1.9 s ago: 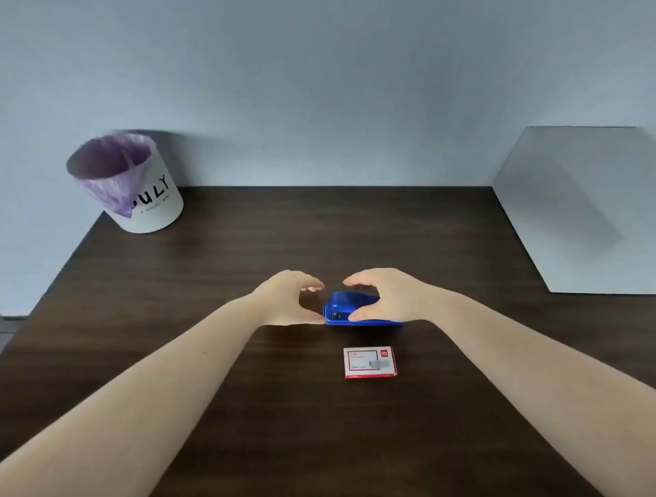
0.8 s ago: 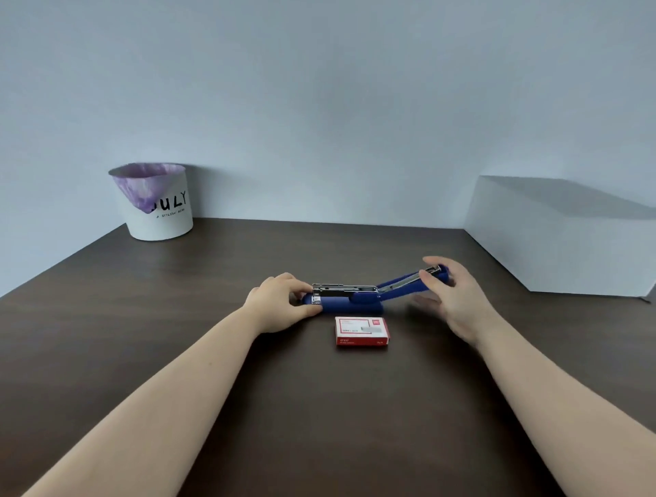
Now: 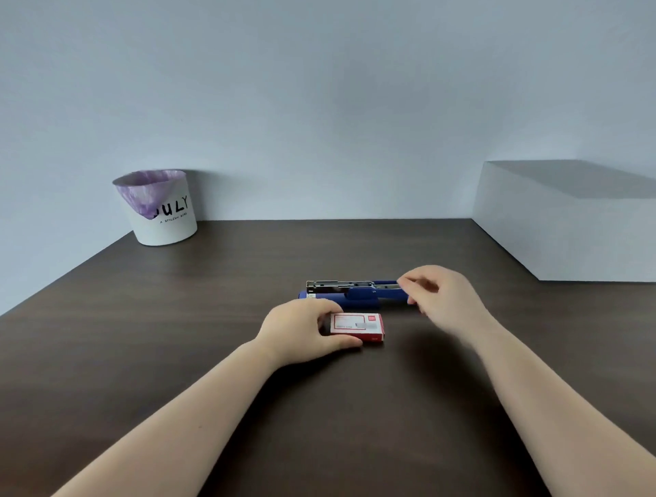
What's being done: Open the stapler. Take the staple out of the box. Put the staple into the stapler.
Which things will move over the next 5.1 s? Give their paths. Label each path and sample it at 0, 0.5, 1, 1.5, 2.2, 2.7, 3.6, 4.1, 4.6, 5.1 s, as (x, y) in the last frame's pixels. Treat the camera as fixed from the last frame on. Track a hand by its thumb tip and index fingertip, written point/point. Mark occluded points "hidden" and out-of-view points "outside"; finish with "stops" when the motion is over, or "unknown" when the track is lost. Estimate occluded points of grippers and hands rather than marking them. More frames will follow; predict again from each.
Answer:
red and white staple box: (357, 327) (353, 311) (347, 297) (344, 303) (352, 323) (350, 322) (344, 322) stops
small strip of staples: hidden hidden (372, 301) (371, 310) (407, 270) (359, 273) (375, 295) (364, 265) (348, 281) (344, 281)
left hand: (361, 340)/(345, 312) (350, 329)/(344, 300) (341, 305)/(332, 277) (340, 313)/(335, 285) (343, 335)/(334, 310) (339, 324)/(330, 288) (337, 335)/(331, 307) (280, 270)/(286, 265) (298, 292)/(300, 281) (299, 293)/(303, 287)
right hand: (404, 278)/(399, 280) (378, 302)/(365, 302) (382, 293)/(374, 285) (372, 328)/(373, 320) (405, 274)/(400, 261) (362, 273)/(355, 273) (377, 298)/(370, 274) (360, 264)/(357, 247) (350, 279)/(340, 270) (349, 279)/(338, 272)

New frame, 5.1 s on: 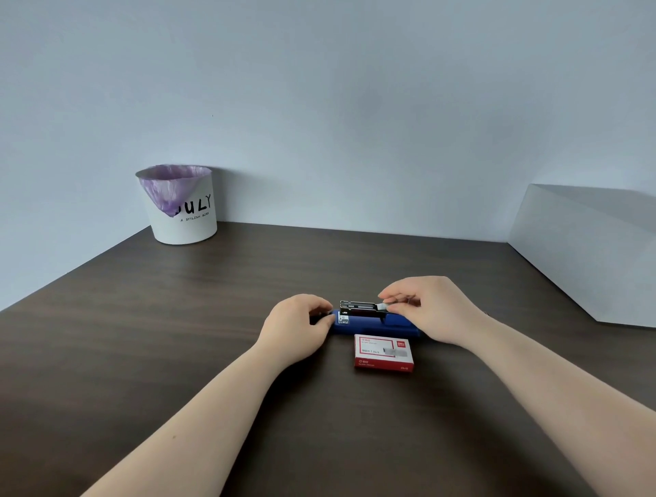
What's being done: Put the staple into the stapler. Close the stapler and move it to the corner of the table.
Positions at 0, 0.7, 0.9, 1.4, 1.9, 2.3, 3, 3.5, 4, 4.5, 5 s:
blue stapler: (384, 322) (384, 322) (384, 322) (384, 322) (384, 322) (384, 322) (395, 321) (398, 318) (390, 321) (371, 320) (384, 305)
left hand: (331, 314)/(334, 306) (331, 314)/(335, 309) (331, 313)/(335, 309) (332, 313)/(336, 308) (333, 313)/(335, 307) (332, 314)/(335, 308) (338, 320)/(336, 314) (338, 322)/(338, 313) (338, 322)/(340, 311) (339, 322)/(341, 311) (328, 286)/(325, 291)
right hand: (390, 304)/(376, 294) (393, 303)/(380, 294) (392, 304)/(379, 292) (374, 306)/(363, 292) (381, 302)/(366, 300) (383, 302)/(361, 301) (433, 330)/(434, 316) (445, 322)/(441, 304) (404, 288)/(392, 253) (359, 309)/(359, 300) (396, 304)/(394, 296)

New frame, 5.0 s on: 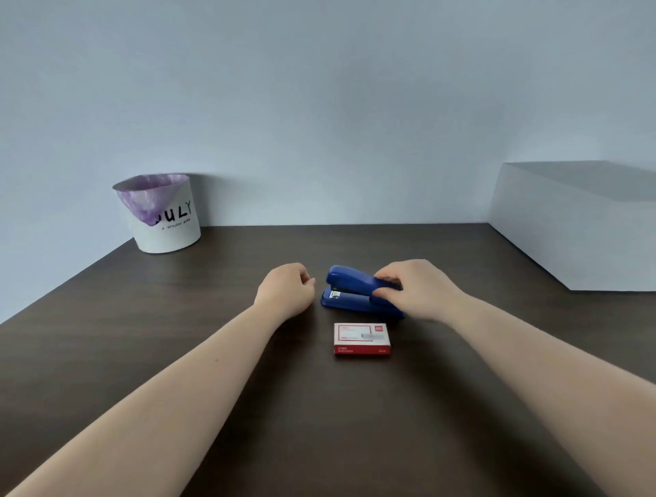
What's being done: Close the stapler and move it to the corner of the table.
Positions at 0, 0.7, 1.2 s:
blue stapler: (361, 292) (470, 238) (486, 225)
left hand: (309, 279)/(307, 285) (399, 245)/(393, 250) (413, 242)/(408, 244)
right hand: (373, 290)/(372, 283) (484, 237)/(487, 240) (502, 226)/(505, 229)

